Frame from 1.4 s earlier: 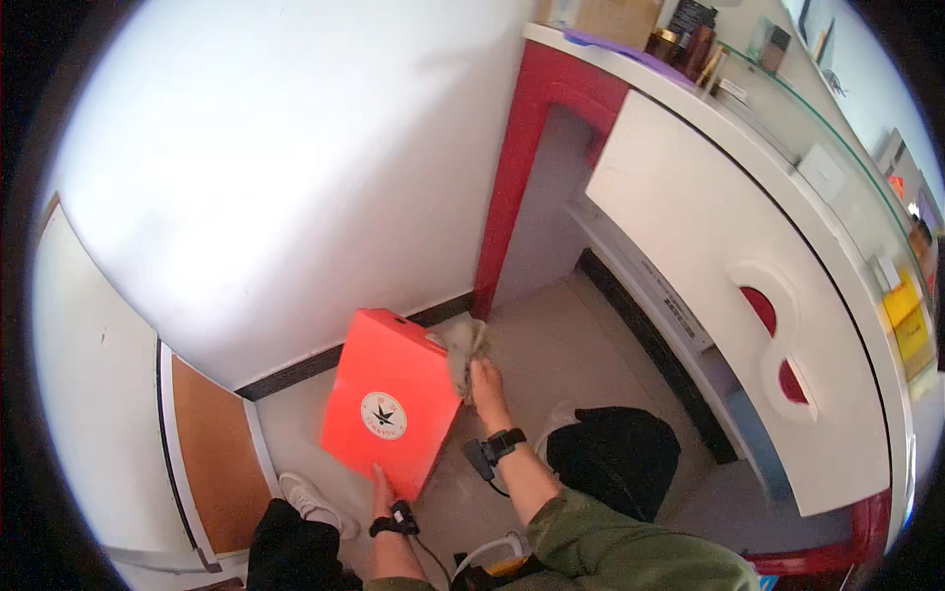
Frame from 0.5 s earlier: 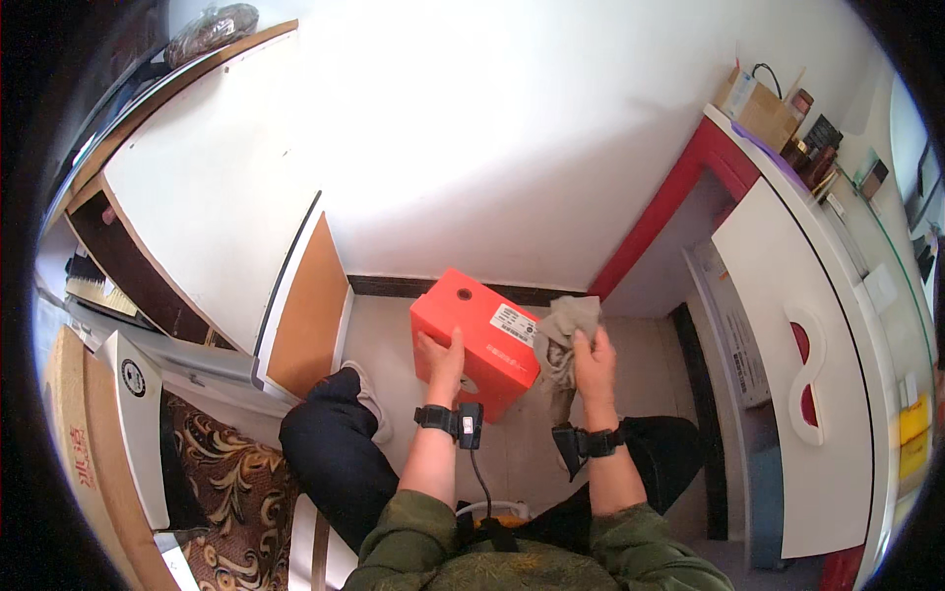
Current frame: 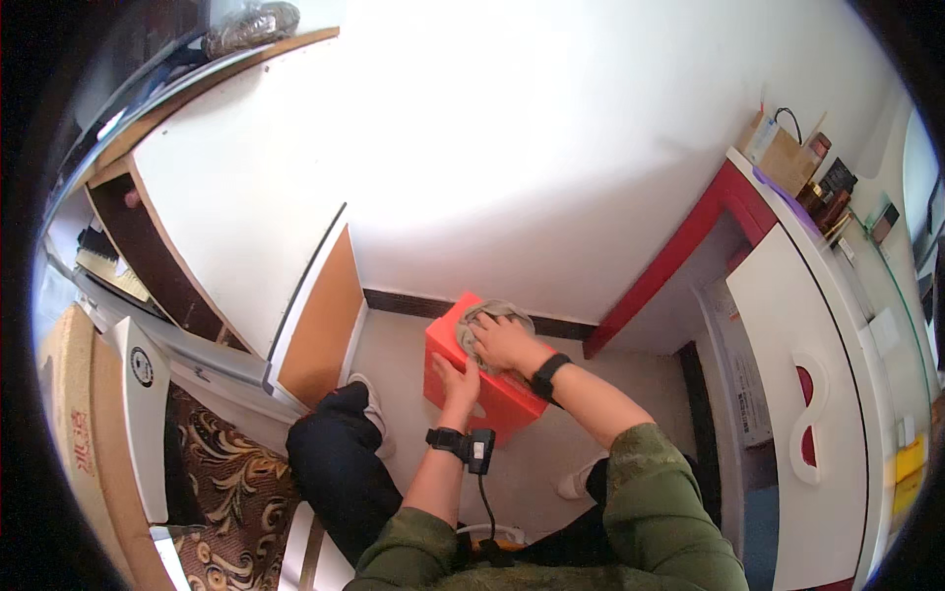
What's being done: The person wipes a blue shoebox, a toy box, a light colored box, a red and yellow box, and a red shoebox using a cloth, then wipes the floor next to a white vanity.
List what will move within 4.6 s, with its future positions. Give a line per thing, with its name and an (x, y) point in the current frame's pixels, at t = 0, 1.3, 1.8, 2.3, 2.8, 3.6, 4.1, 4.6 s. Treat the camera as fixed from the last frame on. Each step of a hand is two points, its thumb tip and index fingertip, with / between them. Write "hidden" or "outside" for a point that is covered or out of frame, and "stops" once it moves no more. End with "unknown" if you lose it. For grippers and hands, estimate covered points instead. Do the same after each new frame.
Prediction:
red shoebox: (484, 384) (508, 390) (499, 424) (491, 419) (464, 429) (487, 427) (478, 418) (520, 411)
gray-brown cloth: (492, 325) (494, 421) (524, 383) (550, 426) (503, 386) (480, 457) (526, 464) (539, 447)
left hand: (474, 353)/(432, 348) (485, 385)/(457, 328) (468, 435)/(453, 358) (453, 404)/(439, 346) (448, 395)/(419, 366) (463, 390)/(440, 369) (468, 399)/(442, 358) (524, 387)/(522, 378)
right hand: (479, 343)/(475, 323) (508, 406)/(506, 388) (532, 379)/(525, 385) (569, 410)/(554, 406) (487, 392)/(487, 385) (481, 473)/(485, 464) (527, 453)/(518, 455) (575, 415)/(555, 415)

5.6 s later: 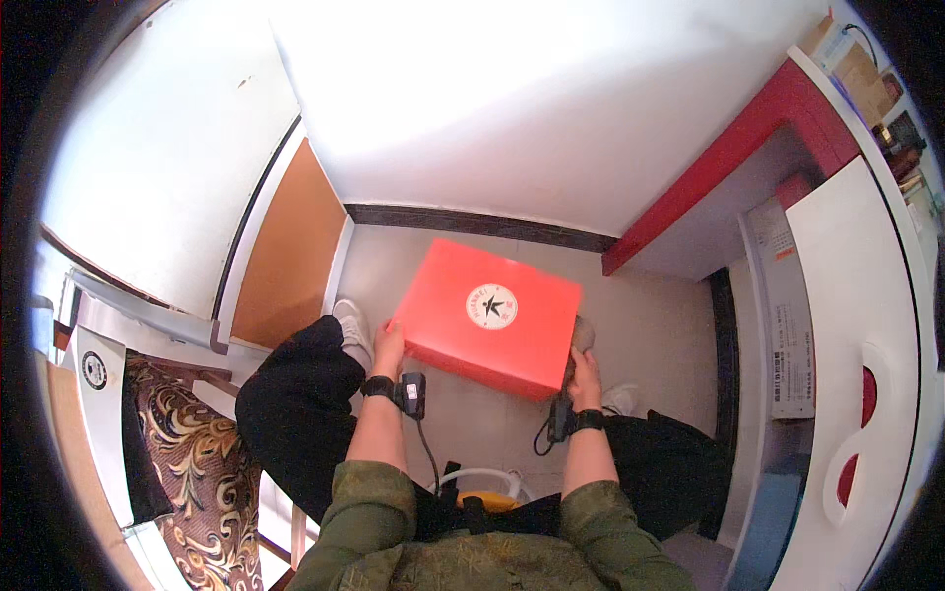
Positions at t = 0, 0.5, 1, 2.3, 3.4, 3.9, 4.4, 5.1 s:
red shoebox: (489, 318) (489, 314) (498, 311) (487, 316) (491, 314) (506, 304) (489, 287) (568, 316)
gray-brown cloth: (579, 340) (559, 397) (561, 393) (577, 399) (525, 411) (565, 367) (492, 374) (700, 323)
left hand: (397, 316)/(399, 314) (409, 301)/(401, 300) (418, 272)/(426, 263) (403, 315)/(402, 317) (407, 323)/(403, 335) (432, 333)/(444, 352) (422, 325)/(435, 335) (450, 299)/(458, 292)
right hand: (571, 348)/(578, 348) (574, 342)/(564, 337) (586, 346)/(578, 338) (600, 375)/(604, 375) (542, 381)/(538, 385) (598, 351)/(591, 349) (462, 341)/(457, 344) (714, 301)/(714, 296)

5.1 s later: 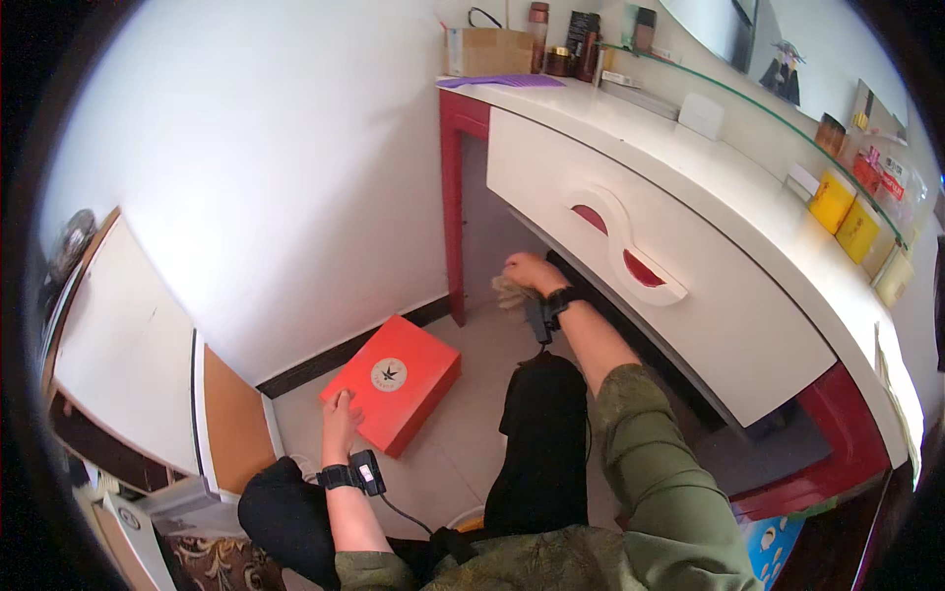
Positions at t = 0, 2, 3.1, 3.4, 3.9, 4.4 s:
gray-brown cloth: (511, 291) (630, 392) (594, 326) (540, 310) (549, 309) (597, 313)
left hand: (342, 389)/(348, 385) (404, 368)/(404, 351) (433, 388)/(431, 368) (434, 388)/(433, 367) unknown
right hand: (505, 270)/(508, 268) (621, 393)/(637, 382) (587, 345)/(590, 332) (521, 323)/(524, 313) (551, 314)/(549, 307) (589, 330)/(596, 319)

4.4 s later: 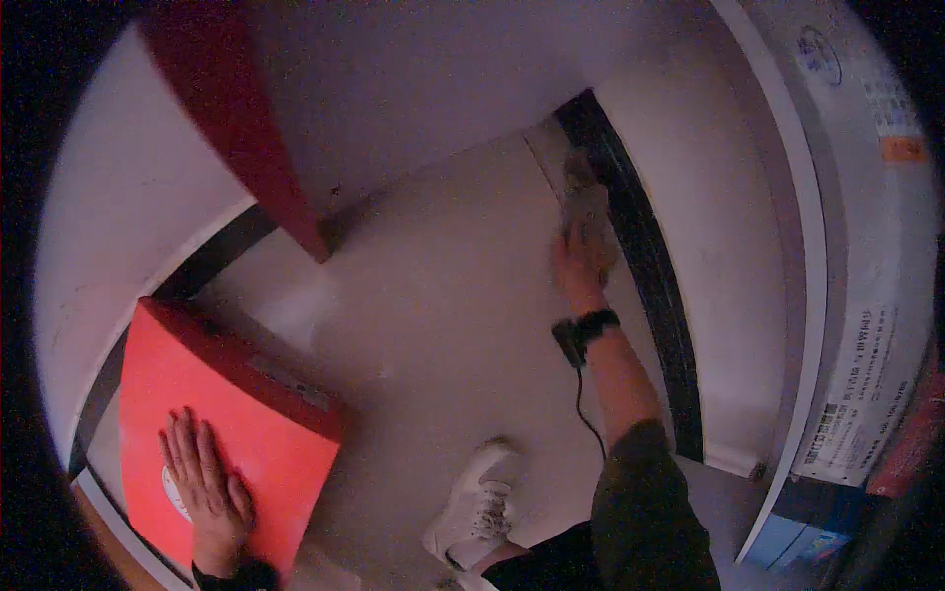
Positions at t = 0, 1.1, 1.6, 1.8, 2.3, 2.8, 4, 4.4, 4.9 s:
gray-brown cloth: (585, 207) (576, 306) (592, 376) (621, 390) (639, 354) (606, 173) (613, 283) (549, 237) (649, 388)
left hand: (224, 466)/(201, 420) (209, 567)/(184, 523) unknown
right hand: (561, 236)/(578, 216) (567, 336)/(561, 315) (636, 360)/(626, 325) (668, 372)/(661, 329) (680, 329)/(673, 300) (635, 163)/(642, 147) (621, 284)/(624, 257) (571, 255)/(575, 223) (640, 386)/(647, 369)

